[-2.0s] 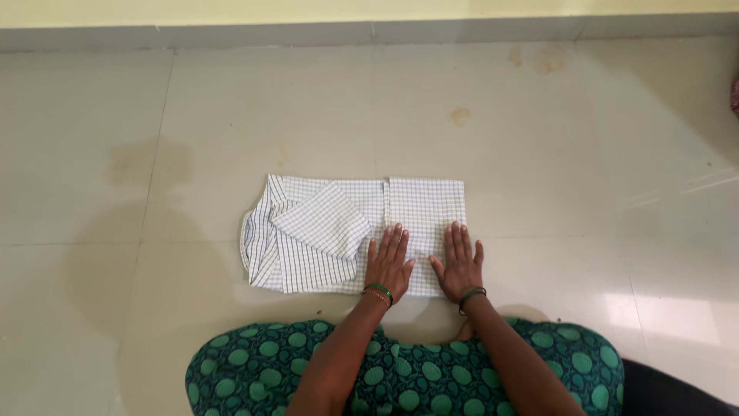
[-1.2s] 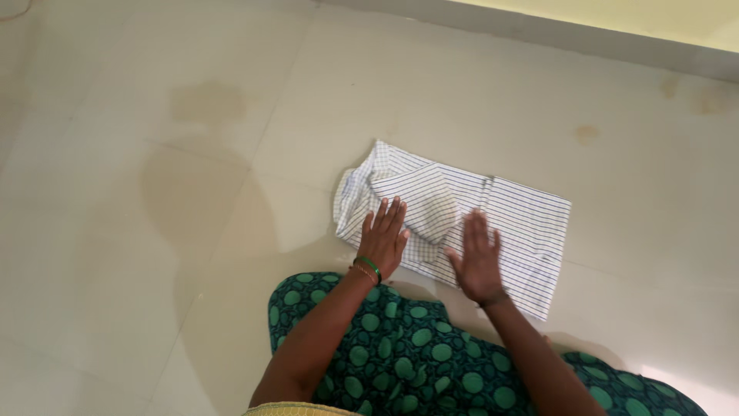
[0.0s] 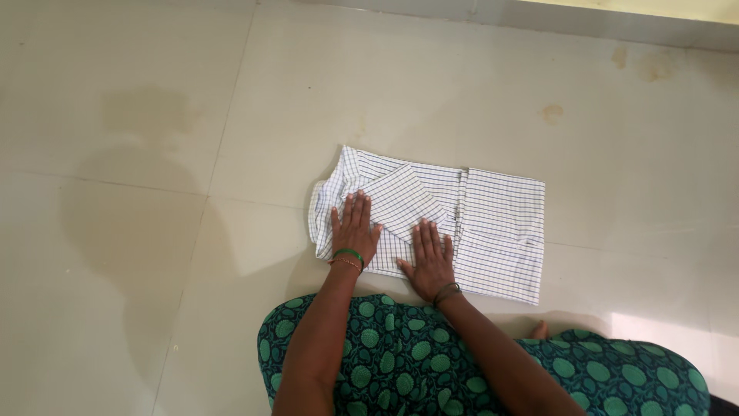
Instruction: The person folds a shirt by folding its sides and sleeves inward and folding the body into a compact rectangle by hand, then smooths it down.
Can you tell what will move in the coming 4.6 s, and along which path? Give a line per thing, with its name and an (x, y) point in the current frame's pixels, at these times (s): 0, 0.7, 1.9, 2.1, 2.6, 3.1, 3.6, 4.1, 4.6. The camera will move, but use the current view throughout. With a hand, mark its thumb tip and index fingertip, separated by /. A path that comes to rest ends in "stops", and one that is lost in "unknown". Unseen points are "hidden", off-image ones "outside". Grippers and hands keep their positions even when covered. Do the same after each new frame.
white checked shirt: (427, 224) (427, 224) (445, 226) (442, 226) (421, 213) (404, 206) (400, 210) (397, 213) (412, 191)
left hand: (380, 226)/(367, 198) (435, 251)/(429, 220) (456, 257)/(452, 228) (442, 245)/(430, 219) (393, 191)/(414, 196) (371, 200)/(362, 181) (353, 212)/(348, 182) (386, 208)/(365, 186) (361, 183)/(368, 186)
right hand: (398, 259)/(417, 226) (453, 264)/(471, 234) (549, 244)/(560, 245) (545, 244)/(549, 241) (475, 195)/(487, 178) (374, 208)/(376, 191) (444, 227)/(447, 211) (439, 213)/(458, 215) (425, 179)/(427, 167)

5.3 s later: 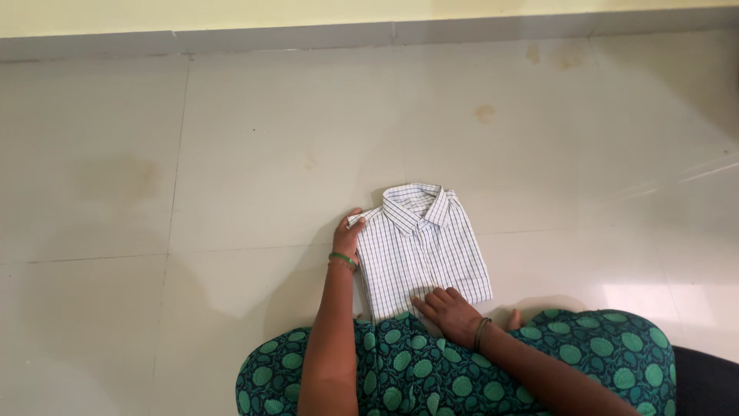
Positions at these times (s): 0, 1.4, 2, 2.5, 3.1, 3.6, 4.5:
left hand: (363, 217)/(362, 210) (433, 199)/(427, 195) (445, 194)/(441, 196) (439, 186)/(439, 186) (337, 221)/(329, 216) (350, 211)/(341, 209) (366, 234)/(350, 212)
right hand: (437, 321)/(414, 297) (441, 309)/(435, 277) (437, 314)/(431, 278) (437, 316)/(431, 280) (435, 308)/(432, 269) (380, 324)/(362, 296) (385, 335)/(365, 307)

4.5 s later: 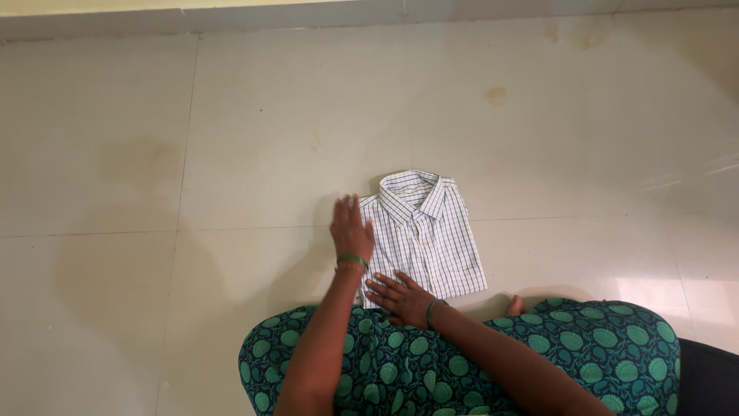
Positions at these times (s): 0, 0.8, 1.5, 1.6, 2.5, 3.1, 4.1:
white checked shirt: (420, 243) (408, 240) (411, 240) (412, 240) (405, 240) (405, 240) (399, 246)
left hand: (370, 221)/(354, 199) (426, 282)/(384, 238) (432, 289)/(401, 244) (441, 303)/(428, 257) (423, 258)/(423, 233) (427, 207)/(415, 192) (417, 191)/(414, 188)
right hand: (388, 322)/(368, 294) (398, 212)/(406, 202) (404, 206)/(405, 200) (407, 213)/(408, 206) (449, 220)/(453, 200) (425, 261)/(438, 231) (423, 239)/(435, 209)

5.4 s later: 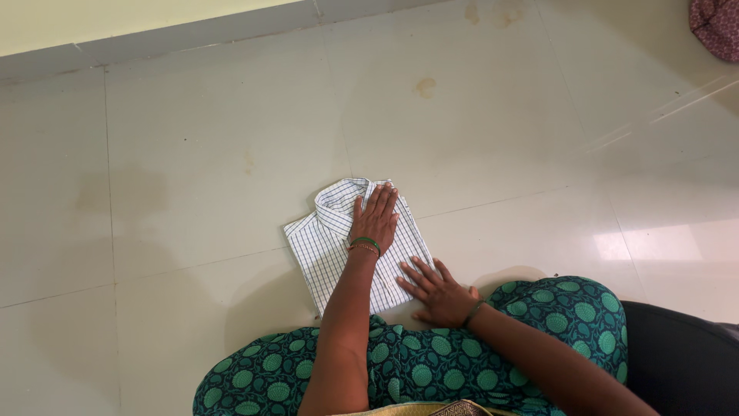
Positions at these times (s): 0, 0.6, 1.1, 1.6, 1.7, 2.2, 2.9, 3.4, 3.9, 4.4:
left hand: (397, 214)/(395, 190) (404, 253)/(404, 225) (383, 270)/(370, 239) (374, 273)/(357, 241) (372, 279)/(354, 248) (376, 281)/(368, 250) (366, 297)/(363, 262) (383, 307)/(378, 280) (386, 310)/(386, 273) (383, 308)/(385, 270)
right hand: (413, 316)/(401, 279) (405, 302)/(402, 266) (393, 299)/(386, 260) (393, 296)/(388, 258) (393, 297)/(388, 258) (391, 298)/(385, 259) (393, 299)/(387, 260) (328, 270)/(327, 238) (304, 251)/(301, 218) (309, 236)/(307, 210)

